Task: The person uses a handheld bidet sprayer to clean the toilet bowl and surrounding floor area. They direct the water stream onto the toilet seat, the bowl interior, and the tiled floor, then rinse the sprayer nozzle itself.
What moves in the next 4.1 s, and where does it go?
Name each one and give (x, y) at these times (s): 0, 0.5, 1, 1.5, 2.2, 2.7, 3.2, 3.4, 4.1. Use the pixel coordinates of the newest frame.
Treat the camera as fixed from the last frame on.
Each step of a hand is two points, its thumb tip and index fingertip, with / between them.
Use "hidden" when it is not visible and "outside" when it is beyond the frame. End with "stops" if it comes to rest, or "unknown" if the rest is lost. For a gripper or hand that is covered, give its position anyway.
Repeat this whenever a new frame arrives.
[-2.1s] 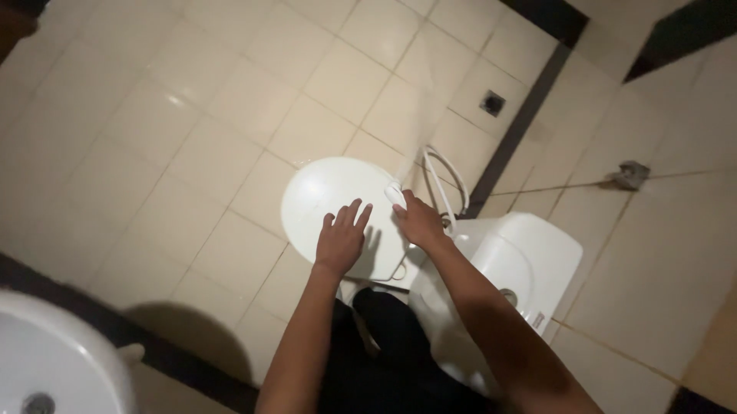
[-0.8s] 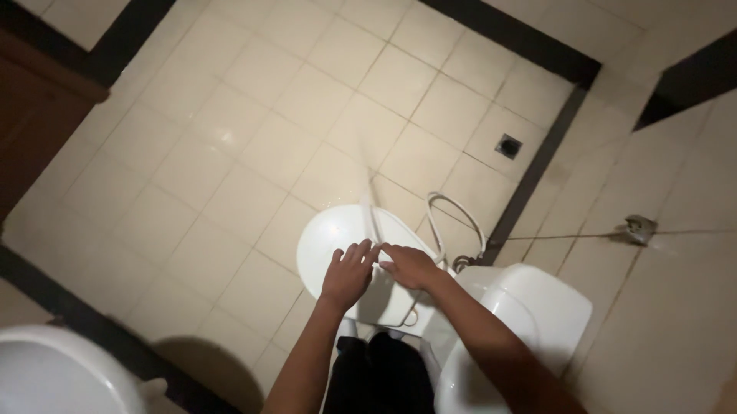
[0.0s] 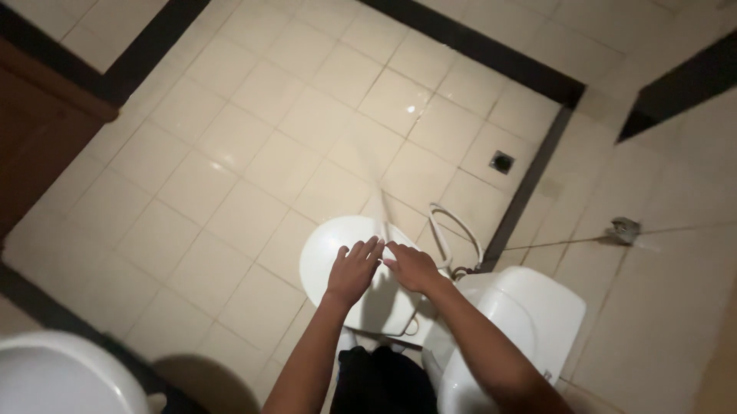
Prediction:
white handheld bidet sprayer with hose: (387, 253) (410, 240) (343, 264) (277, 314) (268, 358) (283, 323) (293, 272) (274, 269) (248, 262)
left hand: (377, 263)/(380, 242) (390, 257)/(399, 234) (334, 278)/(338, 254) (275, 324)/(268, 303) (262, 371)/(252, 353) (277, 335)/(270, 318) (289, 282)/(278, 263) (268, 282)/(256, 261) (235, 280)/(228, 257)
right hand: (385, 262)/(388, 247) (407, 250)/(416, 238) (341, 277)/(345, 258) (280, 322)/(277, 306) (271, 357)/(259, 350) (288, 332)/(282, 318) (297, 283)/(293, 267) (278, 282)/(274, 264) (251, 277)/(249, 257)

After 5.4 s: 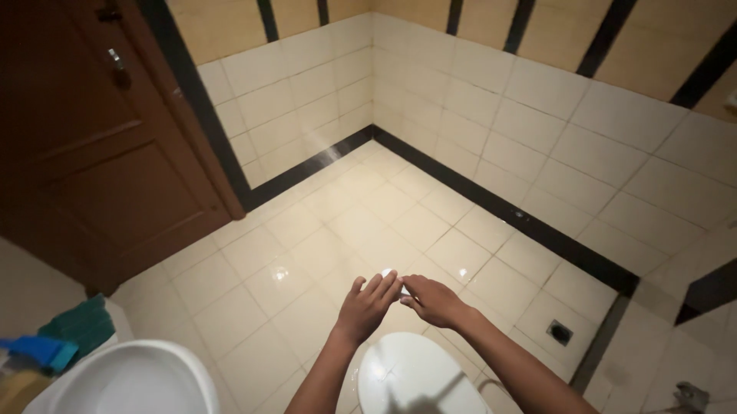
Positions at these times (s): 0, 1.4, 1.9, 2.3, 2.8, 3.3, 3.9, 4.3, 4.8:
white handheld bidet sprayer with hose: (401, 287) (531, 293) (593, 329) (594, 324) (604, 321) (620, 339) (598, 386) outside outside
left hand: (386, 296)/(397, 278) (513, 301)/(534, 284) (571, 332)/(599, 319) (566, 319)/(600, 311) (575, 308)/(612, 304) (584, 317)/(624, 318) (571, 360)/(608, 363) (545, 390)/(576, 396) (543, 410)/outside
right hand: (402, 300)/(403, 288) (529, 308)/(531, 290) (585, 344)/(596, 325) (590, 342)/(599, 319) (598, 339)/(617, 319) (607, 355)/(633, 340) (582, 392)/(607, 386) (546, 410)/(571, 412) outside

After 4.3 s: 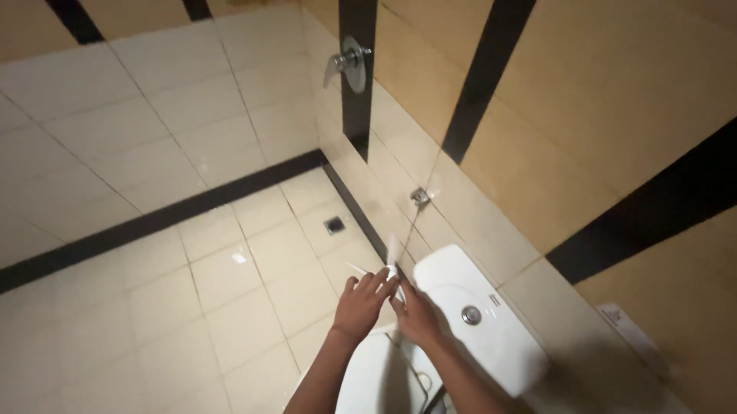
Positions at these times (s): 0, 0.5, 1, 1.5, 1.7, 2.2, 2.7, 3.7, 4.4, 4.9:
white handheld bidet sprayer with hose: (398, 286) (410, 294) (431, 318) (431, 345) (433, 356) (451, 368) (400, 391) outside outside outside
left hand: (383, 297)/(394, 276) (394, 304)/(408, 281) (412, 325)/(432, 303) (415, 357)/(434, 333) (419, 367)/(434, 343) (438, 376)/(453, 357) (383, 387)/(405, 374) outside outside outside
right hand: (392, 299)/(398, 279) (405, 305)/(412, 286) (422, 325)/(432, 307) (427, 358)/(433, 339) (428, 370)/(435, 349) (442, 379)/(452, 359) (392, 394)/(410, 379) outside outside outside

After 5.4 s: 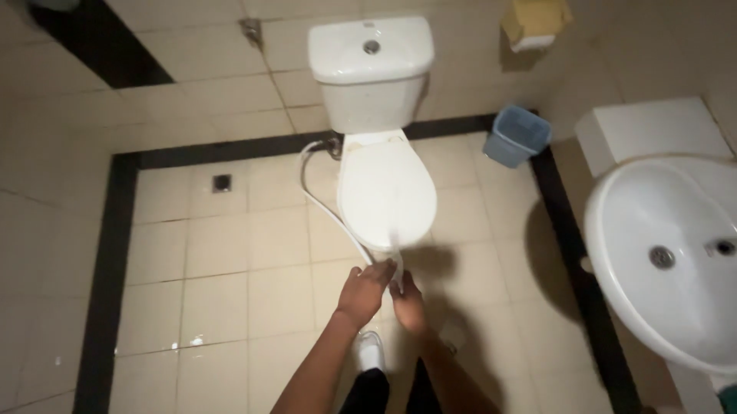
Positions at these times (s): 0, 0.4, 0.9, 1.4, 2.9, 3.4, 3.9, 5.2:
white handheld bidet sprayer with hose: (397, 271) (408, 281) (370, 280) (341, 283) (390, 279) (414, 293) (427, 284) (374, 295)
left hand: (379, 285)/(392, 264) (396, 292)/(406, 273) (352, 291)/(362, 270) (314, 306)/(327, 277) (375, 284)/(386, 261) (417, 283)/(415, 286) (419, 287)/(430, 268) (356, 299)/(366, 281)
right hand: (392, 281)/(400, 271) (402, 289)/(405, 280) (365, 288)/(368, 278) (337, 291)/(339, 278) (383, 275)/(387, 274) (410, 297)/(412, 290) (422, 281)/(424, 280) (377, 307)/(382, 291)

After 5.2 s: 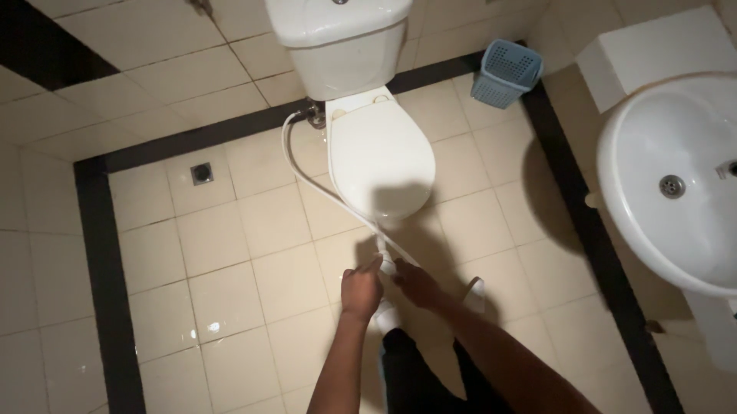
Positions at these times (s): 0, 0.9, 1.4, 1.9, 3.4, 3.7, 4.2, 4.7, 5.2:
white handheld bidet sprayer with hose: (388, 266) (395, 255) (449, 191) (459, 196) (457, 242) (481, 255) (480, 259) (448, 280) (495, 234)
left hand: (373, 276)/(380, 256) (387, 275)/(381, 251) (457, 220)/(444, 178) (461, 229)/(461, 185) (461, 250)/(434, 242) (484, 265)/(456, 256) (484, 266)/(458, 263) (455, 284)/(430, 287) (501, 241)/(467, 233)
right hand: (393, 277)/(396, 260) (395, 270)/(393, 249) (450, 205)/(443, 186) (459, 206)/(452, 188) (474, 252)/(461, 231) (491, 264)/(479, 248) (492, 265)/(481, 251) (462, 284)/(448, 272) (519, 239)/(501, 222)

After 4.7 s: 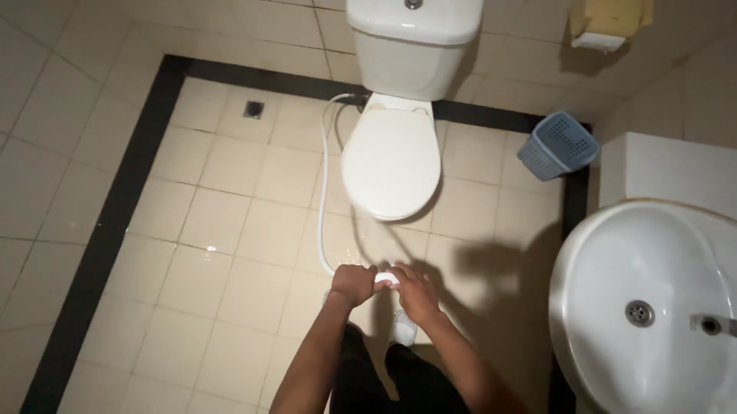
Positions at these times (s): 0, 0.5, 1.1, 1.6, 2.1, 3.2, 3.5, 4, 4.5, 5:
white handheld bidet sprayer with hose: (386, 277) (430, 249) (419, 223) (373, 202) (338, 159) (271, 64) (291, 46) (296, 32) (313, 35) (314, 56)
left hand: (388, 282)/(370, 277) (431, 256)/(411, 240) (419, 232)/(398, 219) (377, 207)/(355, 200) (346, 168)/(325, 164) (281, 71)/(264, 76) (297, 53)/(277, 58) (306, 41)/(287, 56) (321, 42)/(302, 55) (322, 59)/(304, 72)
right hand: (395, 285)/(389, 270) (447, 262)/(437, 240) (439, 234)/(425, 216) (384, 204)/(373, 192) (349, 163)/(335, 150) (283, 61)/(263, 51) (299, 37)/(284, 29) (307, 27)/(291, 22) (320, 29)/(304, 23) (330, 43)/(310, 42)

